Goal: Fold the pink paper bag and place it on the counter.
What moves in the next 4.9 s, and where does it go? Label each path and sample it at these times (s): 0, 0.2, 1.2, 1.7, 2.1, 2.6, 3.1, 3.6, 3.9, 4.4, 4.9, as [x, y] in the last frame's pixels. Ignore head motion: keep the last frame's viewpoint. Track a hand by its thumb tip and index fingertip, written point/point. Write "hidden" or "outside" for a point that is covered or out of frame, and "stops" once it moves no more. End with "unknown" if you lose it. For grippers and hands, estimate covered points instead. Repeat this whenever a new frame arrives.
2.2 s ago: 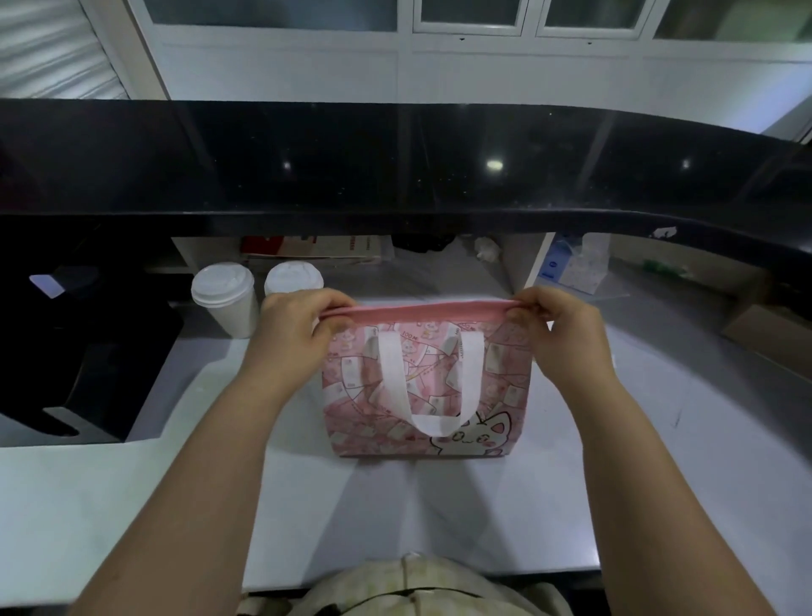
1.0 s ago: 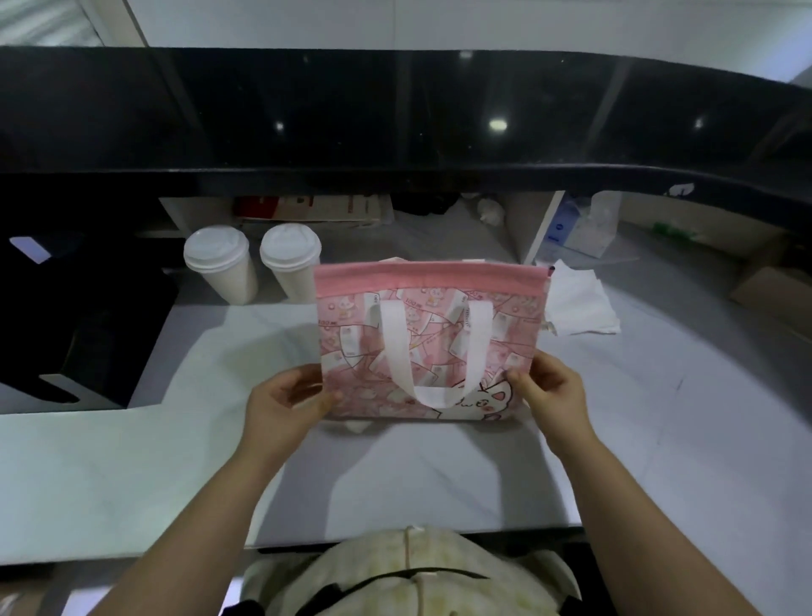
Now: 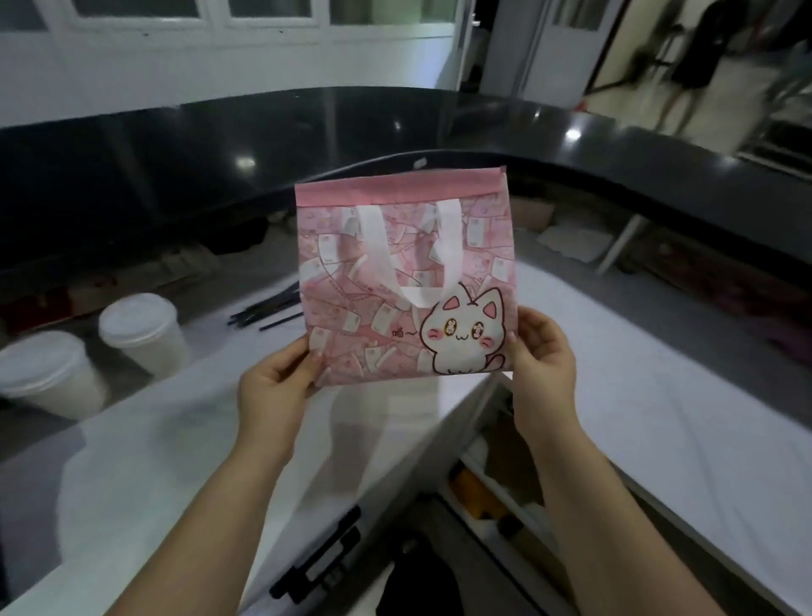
pink cat-print bag, folded top: [406, 276] [515, 258] outside outside outside outside outside outside outside stops
left hand: [319, 354]/[315, 329] [407, 322]/[410, 298] outside outside outside outside outside outside outside outside unknown
right hand: [507, 330]/[510, 313] [627, 343]/[640, 315] outside outside outside outside outside outside outside outside unknown

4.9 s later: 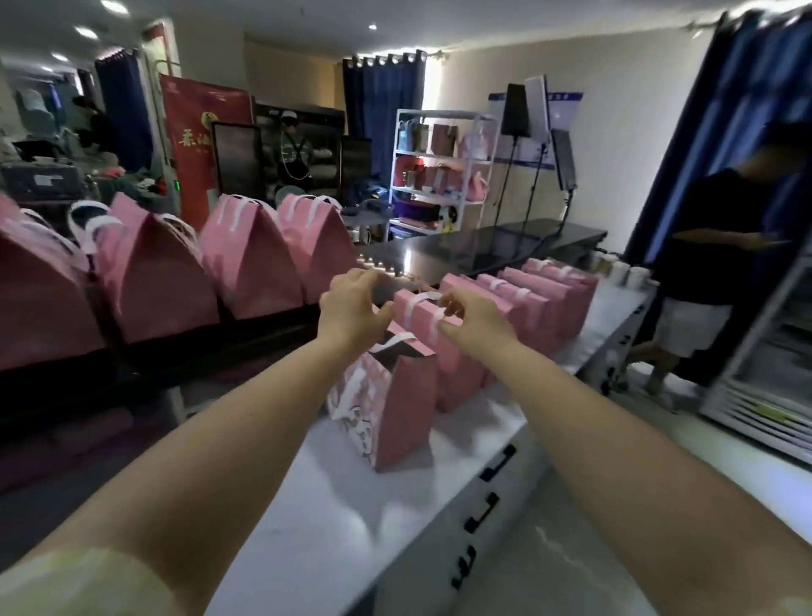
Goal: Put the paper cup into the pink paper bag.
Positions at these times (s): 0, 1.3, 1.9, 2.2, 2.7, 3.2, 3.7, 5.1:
pink cat-print bag, open top: [383, 400] [382, 392] [401, 400] [410, 403] [443, 405] [413, 413] [411, 440] hidden
left hand: [390, 304]/[387, 282] [401, 365]/[396, 353] [438, 374]/[439, 382] [470, 388]/[468, 385] [486, 380]/[477, 370] [403, 422]/[373, 417] [402, 467]/[404, 466] unknown
right hand: [440, 321]/[436, 310] [405, 350]/[405, 334] [452, 372]/[446, 350] [479, 372]/[476, 360] [497, 380]/[481, 376] [481, 390]/[480, 371] [464, 381]/[464, 377] unknown

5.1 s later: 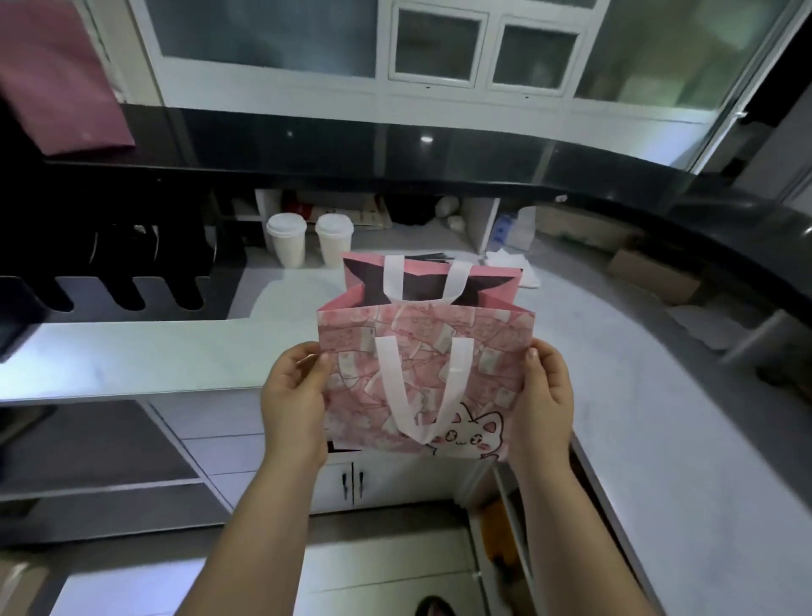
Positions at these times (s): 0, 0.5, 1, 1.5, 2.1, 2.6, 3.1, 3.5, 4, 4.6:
pink cat-print bag, open top: [425, 362] [418, 260] [407, 256] [407, 256] [407, 256] [407, 256] [407, 256] [407, 256] [407, 256] [402, 260]
white lidded paper cup: [288, 239] [288, 239] [288, 239] [288, 239] [288, 239] [281, 236] [278, 230] [303, 153] [412, 144] [420, 243]
left hand: [325, 355]/[322, 345] [353, 258]/[355, 247] [347, 236]/[343, 211] [315, 200]/[316, 179] [252, 236]/[257, 215] [248, 240]/[257, 224] [244, 230]/[248, 209] [269, 174]/[263, 144] [381, 188]/[385, 175] [388, 254]/[381, 187]
right hand: [530, 353]/[514, 344] [491, 237]/[475, 236] [474, 192]/[468, 190] [362, 182]/[353, 160] [277, 237]/[276, 215] [276, 239]/[279, 209] [270, 238]/[279, 200] [309, 165]/[307, 111] [413, 145]/[426, 112] [421, 253]/[417, 219]

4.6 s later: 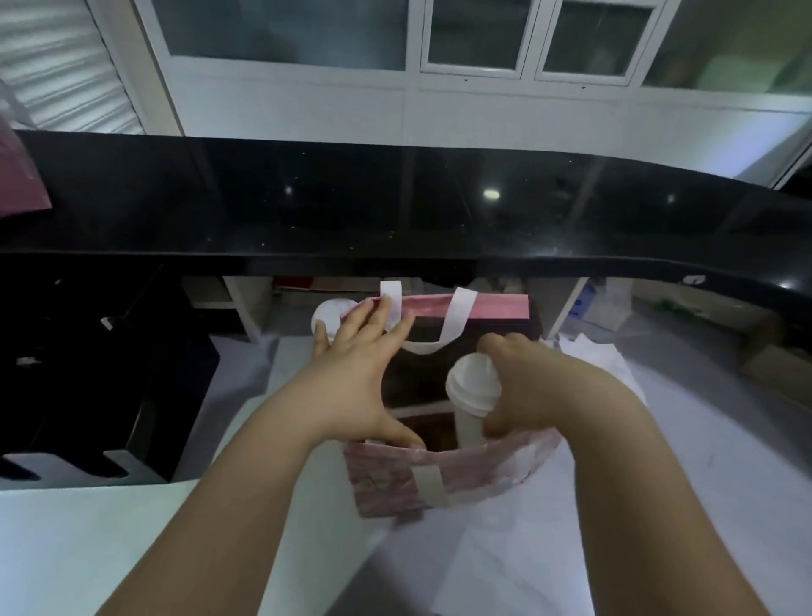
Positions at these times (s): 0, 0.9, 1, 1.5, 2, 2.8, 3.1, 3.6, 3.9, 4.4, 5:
white lidded paper cup: [475, 396] [407, 420] [406, 424] [429, 415] stops
white lidded paper cup: [331, 319] [331, 319] [331, 319] [331, 319] [331, 319] [329, 340] [315, 343] [378, 239] [482, 260] [486, 374] [503, 404]
left hand: [420, 442]/[409, 304] [430, 474]/[413, 319] [429, 474]/[413, 322] [417, 385]/[394, 305] [313, 309]/[312, 281] [292, 352]/[293, 321] [261, 346]/[261, 311] [329, 277]/[328, 244] [419, 333]/[418, 299] [460, 449]/[442, 318] [472, 480]/[451, 327]
right hand: [479, 432]/[470, 352] [393, 450]/[395, 373] [392, 445]/[393, 380] [412, 394]/[397, 369] [367, 294]/[344, 275] [343, 348]/[304, 309] [332, 336]/[284, 304] [385, 260]/[370, 172] [496, 262]/[480, 178] [483, 395]/[460, 309] [505, 426]/[479, 356]

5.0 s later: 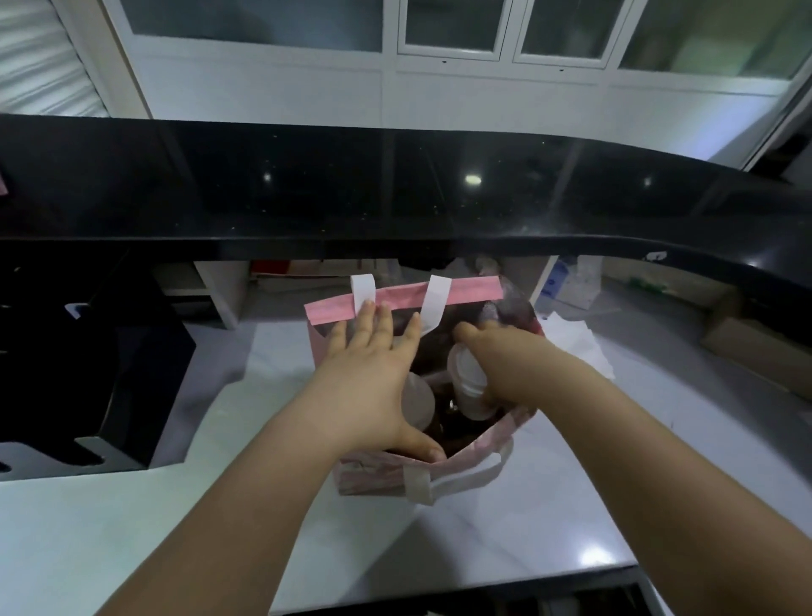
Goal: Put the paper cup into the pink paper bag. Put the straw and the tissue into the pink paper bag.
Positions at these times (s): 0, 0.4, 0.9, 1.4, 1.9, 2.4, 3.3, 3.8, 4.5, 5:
white lidded paper cup: [473, 378] [461, 398] [455, 398] [468, 379] stops
white tissue: [575, 343] [575, 343] [575, 343] [575, 343] [575, 343] [575, 343] [557, 354] [560, 348] [610, 285] [463, 302]
left hand: [440, 448]/[419, 304] [438, 440]/[410, 308] [446, 431]/[416, 311] [429, 343]/[401, 275] [504, 262]/[514, 221] [568, 294]/[585, 281] [546, 330]/[572, 321] [553, 326]/[580, 317] [566, 273]/[593, 244] [402, 335]/[407, 300]
right hand: [475, 399]/[451, 333] [466, 422]/[449, 351] [444, 432]/[441, 353] [458, 334]/[438, 314] [550, 265]/[536, 252] [602, 312]/[596, 292] [563, 350]/[556, 328] [567, 344]/[564, 339] [622, 283]/[622, 273] [472, 288]/[470, 277]

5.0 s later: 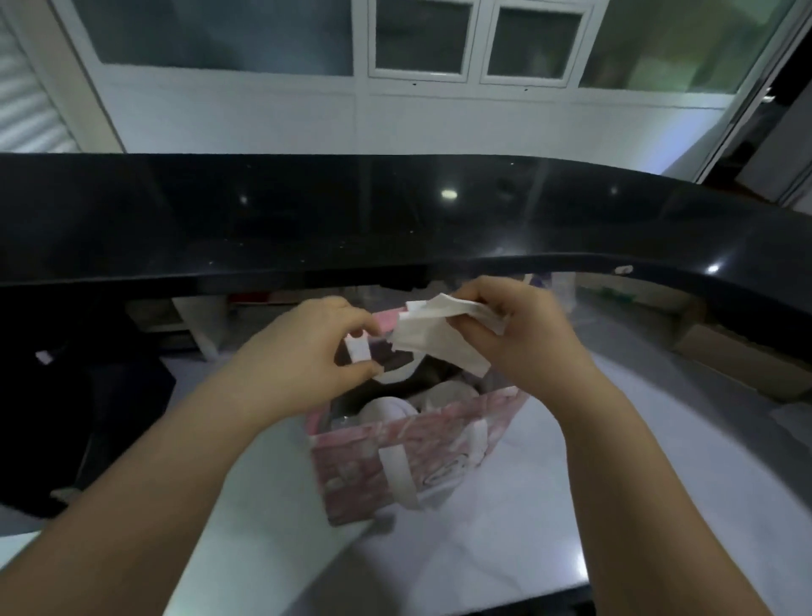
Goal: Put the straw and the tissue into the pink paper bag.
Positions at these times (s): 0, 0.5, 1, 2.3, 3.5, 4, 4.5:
pink cat-print bag, open top: [409, 425] [402, 413] [407, 412] [366, 430] stops
white tissue: [441, 333] [416, 432] hidden hidden hidden hidden hidden
thin black straws: hidden hidden hidden hidden [412, 353] [408, 349] [415, 327]
left hand: [384, 368]/[388, 332] [390, 479]/[385, 334] [394, 445]/[382, 334] [423, 299]/[435, 277] [382, 345]/[406, 328] [349, 370]/[369, 352] [307, 330]/[311, 318]
right hand: [449, 318]/[447, 309] [423, 417]/[409, 413] [489, 349]/[488, 325] [468, 296]/[455, 278] [414, 352]/[411, 346] [424, 347]/[422, 349] [427, 336]/[433, 340]

